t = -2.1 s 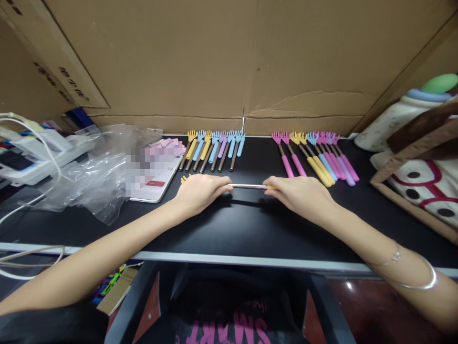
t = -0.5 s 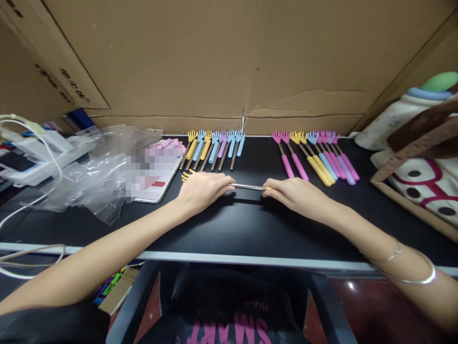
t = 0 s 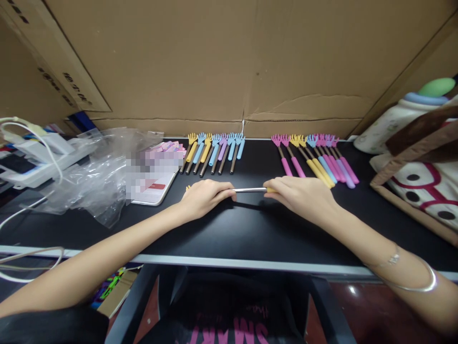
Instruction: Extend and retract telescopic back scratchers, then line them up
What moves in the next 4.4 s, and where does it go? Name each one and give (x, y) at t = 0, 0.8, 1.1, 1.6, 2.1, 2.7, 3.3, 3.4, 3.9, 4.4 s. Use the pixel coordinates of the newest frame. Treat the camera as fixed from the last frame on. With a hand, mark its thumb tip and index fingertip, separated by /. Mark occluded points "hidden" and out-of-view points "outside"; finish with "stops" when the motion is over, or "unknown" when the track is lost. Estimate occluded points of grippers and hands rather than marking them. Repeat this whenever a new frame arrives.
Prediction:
yellow telescopic back scratcher: (250, 190) (248, 190) (248, 193) (248, 192) (250, 190) (251, 189) (246, 177) stops
left hand: (234, 190)/(233, 200) (236, 189)/(235, 183) (237, 191)/(237, 185) (236, 192)/(228, 189) (236, 191)/(229, 198) (236, 191)/(230, 196) (227, 179)/(225, 176) (223, 178)/(223, 175) (215, 175)/(213, 173) (214, 173)/(217, 171)
right hand: (266, 192)/(270, 190) (262, 195)/(265, 205) (261, 198)/(267, 211) (260, 197)/(263, 201) (266, 190)/(267, 185) (267, 190)/(269, 185) (270, 184)/(275, 180) (272, 184)/(275, 179) (278, 180)/(277, 175) (276, 180)/(274, 178)

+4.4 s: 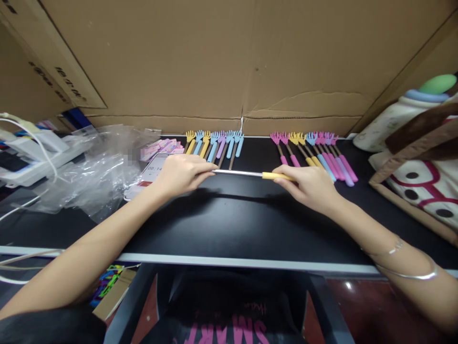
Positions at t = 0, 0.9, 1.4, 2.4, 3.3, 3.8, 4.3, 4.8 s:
yellow telescopic back scratcher: (243, 173) (244, 182) (248, 187) (246, 190) (242, 176) (240, 176) (240, 186) (239, 187)
left hand: (213, 171)/(215, 169) (220, 178)/(216, 179) (229, 191)/(231, 195) (227, 184)/(232, 181) (222, 181)/(218, 182) (219, 177)/(205, 179) (224, 183)/(211, 185) (223, 190)/(212, 194)
right hand: (275, 178)/(273, 176) (272, 184)/(279, 195) (272, 190)/(284, 184) (267, 189)/(273, 204) (278, 180)/(279, 176) (273, 181)/(272, 185) (269, 185)/(275, 202) (270, 187)/(273, 196)

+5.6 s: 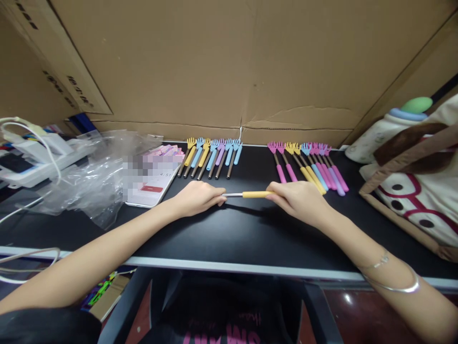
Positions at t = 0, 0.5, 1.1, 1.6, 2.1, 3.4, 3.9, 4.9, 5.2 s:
yellow telescopic back scratcher: (238, 195) (238, 194) (239, 195) (238, 196) (239, 197) (245, 189) stops
left hand: (224, 198)/(216, 204) (225, 198)/(215, 202) (224, 199)/(215, 203) (224, 199)/(214, 202) (225, 199)/(217, 199) (231, 184)/(231, 182) (233, 192)/(226, 190) stops
right hand: (266, 195)/(271, 196) (265, 194)/(270, 198) (267, 195)/(271, 199) (266, 197)/(271, 201) (262, 201)/(265, 199) (267, 194)/(264, 206) (267, 195)/(266, 193) (268, 192)/(269, 188) (258, 190)/(268, 187)

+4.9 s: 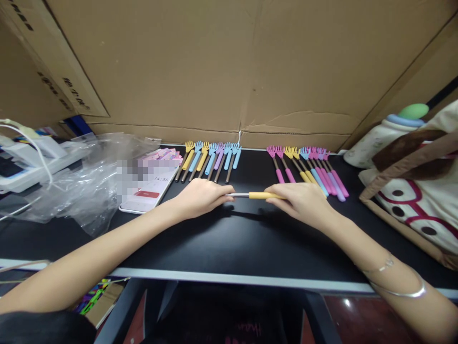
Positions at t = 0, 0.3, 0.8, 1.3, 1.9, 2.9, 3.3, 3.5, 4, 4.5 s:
yellow telescopic back scratcher: (244, 195) (243, 193) (244, 196) (244, 194) (244, 200) (244, 198) (244, 191) (239, 184) (246, 187) (248, 194)
left hand: (232, 198)/(228, 198) (231, 196)/(226, 194) (231, 201)/(227, 198) (228, 193)/(232, 190) (229, 197)/(232, 193) (235, 198)/(231, 195) (230, 190)/(229, 187) (222, 182)/(223, 181) (222, 187)/(217, 187) (222, 196)/(225, 189)
right hand: (267, 198)/(269, 194) (258, 196)/(267, 193) (258, 201)/(264, 198) (259, 198)/(262, 196) (255, 205)/(259, 212) (255, 203)/(260, 201) (260, 197)/(262, 193) (266, 192)/(268, 190) (271, 192)/(272, 191) (265, 200)/(265, 195)

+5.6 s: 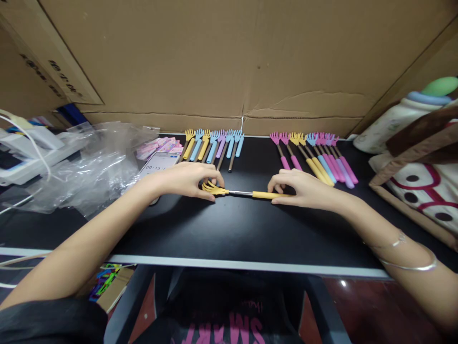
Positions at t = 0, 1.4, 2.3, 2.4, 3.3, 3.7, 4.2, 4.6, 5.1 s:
left hand: (216, 199)/(221, 188) (213, 196)/(215, 188) (229, 190)/(228, 189) (230, 190)/(230, 188) (233, 190)/(226, 188) (222, 192)/(229, 187) (224, 191)/(228, 187) (224, 196)/(227, 192) (219, 199)/(221, 193)
right hand: (272, 201)/(272, 194) (271, 202)/(274, 197) (270, 194)/(271, 191) (266, 194)/(266, 191) (262, 196)/(264, 195) (265, 192)/(266, 189) (263, 195)/(265, 194) (261, 199)/(263, 196) (284, 202)/(282, 195)

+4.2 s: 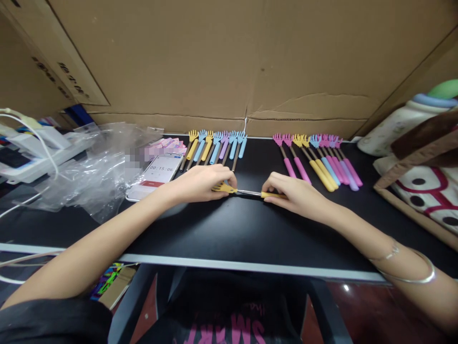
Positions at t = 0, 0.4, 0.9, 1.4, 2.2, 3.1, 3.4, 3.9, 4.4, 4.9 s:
left hand: (228, 192)/(232, 188) (227, 197)/(231, 193) (222, 200)/(224, 194) (221, 200)/(223, 195) (222, 200)/(224, 195) (222, 201)/(222, 196) (223, 201)/(221, 196) (223, 198)/(219, 196) (235, 199)/(233, 196) (246, 191)/(244, 185)
right hand: (266, 197)/(268, 196) (265, 201)/(266, 197) (287, 204)/(285, 197) (289, 207)/(287, 200) (290, 206)/(289, 199) (291, 208)/(289, 199) (290, 207)/(288, 199) (290, 207)/(289, 199) (290, 207)/(290, 199) (265, 195)/(266, 189)

